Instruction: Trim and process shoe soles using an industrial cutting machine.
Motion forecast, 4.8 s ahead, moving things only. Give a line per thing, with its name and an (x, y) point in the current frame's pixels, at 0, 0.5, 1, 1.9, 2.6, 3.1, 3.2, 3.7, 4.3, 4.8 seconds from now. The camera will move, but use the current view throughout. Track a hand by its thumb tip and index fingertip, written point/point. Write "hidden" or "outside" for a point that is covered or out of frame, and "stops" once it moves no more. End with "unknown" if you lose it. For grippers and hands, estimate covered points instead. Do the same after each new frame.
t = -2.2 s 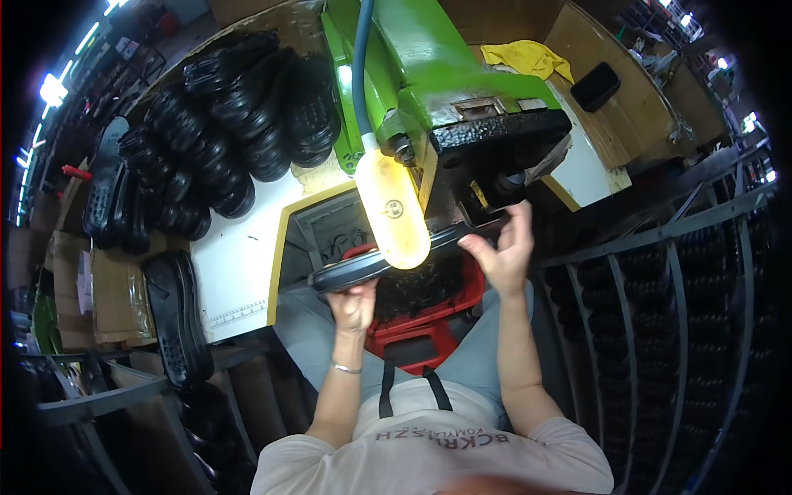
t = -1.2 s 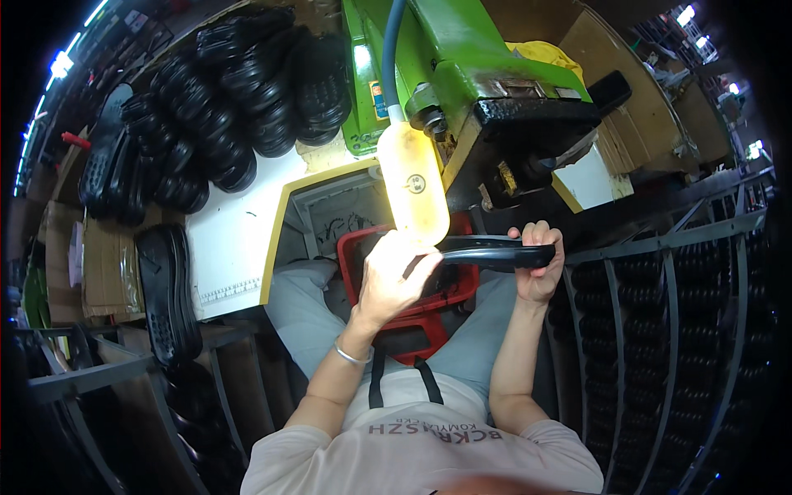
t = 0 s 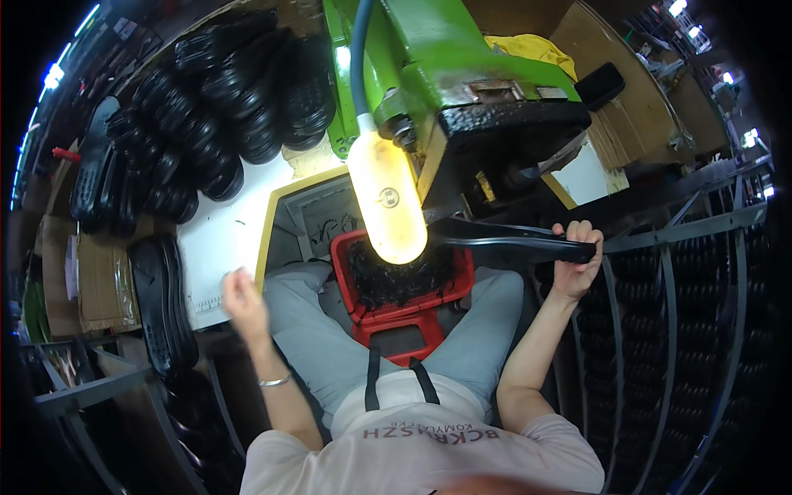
black rubber shoe sole: (510, 239) (509, 97) hidden hidden hidden hidden hidden hidden hidden hidden
black rubber shoe sole: (157, 303) (157, 303) (168, 265) (464, 229) (367, 246) (418, 237) (422, 229) (449, 229) (438, 234) (385, 247)
left hand: (247, 270)/(249, 273) (188, 361)/(158, 334) (178, 324)/(159, 325) (418, 262)/(390, 234) (323, 273)/(304, 246) (398, 246)/(391, 227) (404, 246)/(397, 228) (435, 247)/(422, 228) (357, 263)/(338, 246) (352, 277)/(342, 255)
right hand: (585, 270)/(589, 247) (472, 141)/(478, 127) (485, 166)/(493, 150) (517, 230)/(551, 196) (430, 241)/(475, 197) (416, 240)/(451, 212) (422, 240)/(453, 210) (476, 234)/(492, 217) (490, 236)/(532, 200) (419, 248)/(446, 219)

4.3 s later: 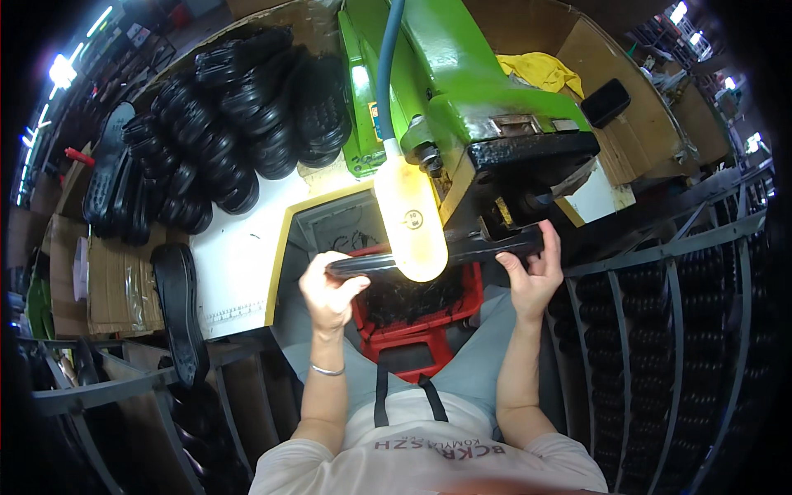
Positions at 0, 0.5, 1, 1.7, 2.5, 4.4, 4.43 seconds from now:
black rubber shoe sole: (445, 251) (394, 263) (439, 250) (388, 263) (457, 290) (487, 290) (515, 290)
left hand: (366, 279)/(347, 261) (360, 292)/(350, 270) (443, 268)/(422, 246) (336, 291)/(334, 260) (440, 281)/(444, 279) (396, 270)/(396, 264) (373, 271)/(376, 268)
right hand: (496, 252)/(536, 217) (427, 265)/(454, 237) (449, 260)/(453, 239) (444, 265)/(476, 243) (485, 298)/(471, 264) (481, 310)/(498, 278) (506, 309)/(530, 277)

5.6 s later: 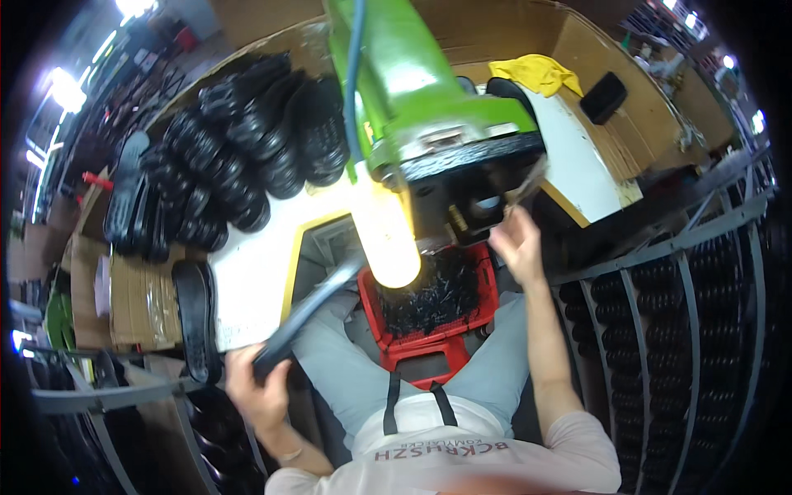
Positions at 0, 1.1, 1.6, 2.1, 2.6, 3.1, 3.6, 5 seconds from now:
black rubber shoe sole: (303, 314) (378, 278) (432, 260) (451, 264) (452, 260) (386, 278) (418, 263) (437, 263)
left hand: (282, 363)/(261, 349) (332, 315)/(320, 298) (425, 274)/(417, 261) (442, 276)/(426, 260) (394, 287)/(375, 273) (327, 309)/(312, 300) (408, 275)/(394, 258) (372, 292)/(339, 282)
right hand: (498, 233)/(500, 204) (422, 270)/(460, 237) (438, 265)/(459, 238) (478, 267)/(485, 252) (504, 251)/(533, 224) (433, 275)/(464, 238) (431, 270)/(453, 242) (503, 247)/(530, 213)

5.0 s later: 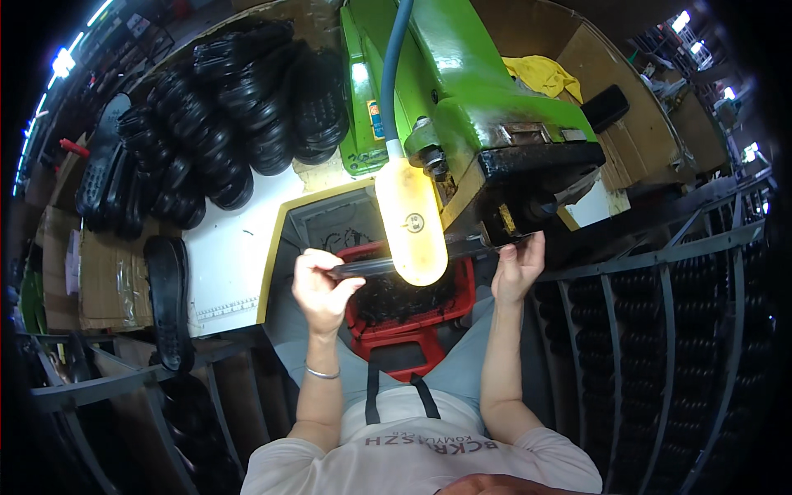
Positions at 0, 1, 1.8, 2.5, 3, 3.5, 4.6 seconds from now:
black rubber shoe sole: (433, 254) (431, 253) (390, 267) (449, 261) (434, 262) (408, 260) (463, 292)
left hand: (362, 279)/(328, 267) (431, 268)/(412, 246) (266, 289)/(300, 275) (447, 292)/(433, 274) (397, 285)/(392, 264) (373, 278)/(364, 260) (335, 268)/(331, 259)
right hand: (503, 244)/(530, 212) (448, 258)/(446, 241) (448, 262)/(485, 237) (446, 280)/(435, 262) (465, 271)/(481, 227) (437, 264)/(462, 226) (489, 313)/(513, 294)

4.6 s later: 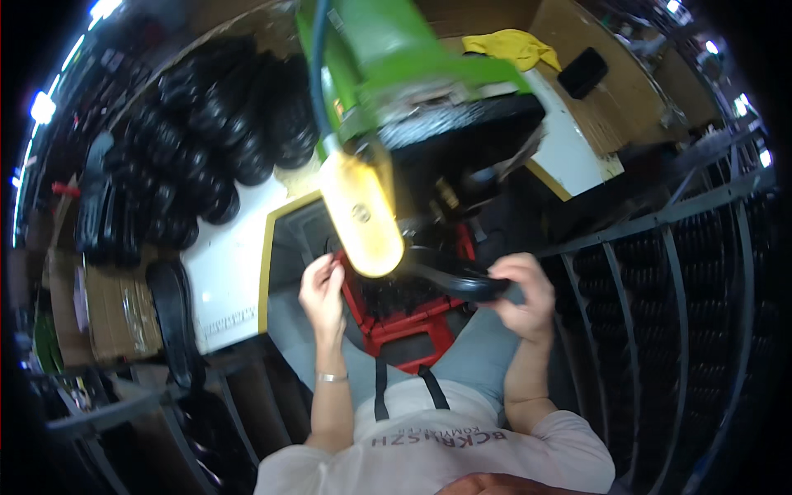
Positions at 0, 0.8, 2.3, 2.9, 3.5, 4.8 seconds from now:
black rubber shoe sole: (453, 277) (450, 92) hidden hidden hidden hidden
black rubber shoe sole: (174, 323) (174, 323) (364, 259) (404, 244) (375, 251) (428, 242)
left hand: (331, 268)/(326, 260) (200, 360)/(176, 351) (310, 296)/(301, 274) (373, 276)/(349, 258) (358, 274)/(330, 259) (428, 256)/(414, 239)
right hand: (484, 296)/(504, 274) (442, 142)/(449, 127) (434, 241)/(464, 197) (461, 228)/(496, 195) (448, 230)/(477, 194) (455, 235)/(458, 219)

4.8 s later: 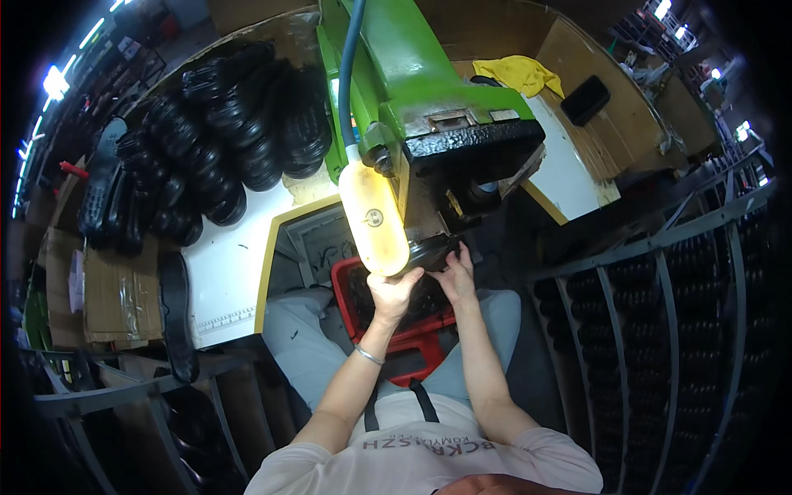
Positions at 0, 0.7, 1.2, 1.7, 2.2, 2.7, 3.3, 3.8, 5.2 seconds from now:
black rubber shoe sole: (423, 255) (415, 252) (355, 273) (473, 247) (403, 249) (373, 268) (415, 257) (448, 246) (534, 113)
left hand: (422, 270)/(410, 253) (350, 279)/(331, 267) (311, 306)/(295, 296) (418, 254)/(402, 240) (352, 281)/(325, 268) (337, 297)/(323, 283) (421, 268)/(402, 251) (401, 280)/(375, 256) (198, 367)/(177, 350)
right hand: (449, 252)/(453, 236) (468, 248)/(511, 211) (416, 269)/(449, 235) (548, 234)/(583, 214) (476, 248)/(514, 212) (405, 266)/(434, 231) (436, 258)/(436, 241) (499, 240)/(522, 230) (591, 239)/(590, 214)

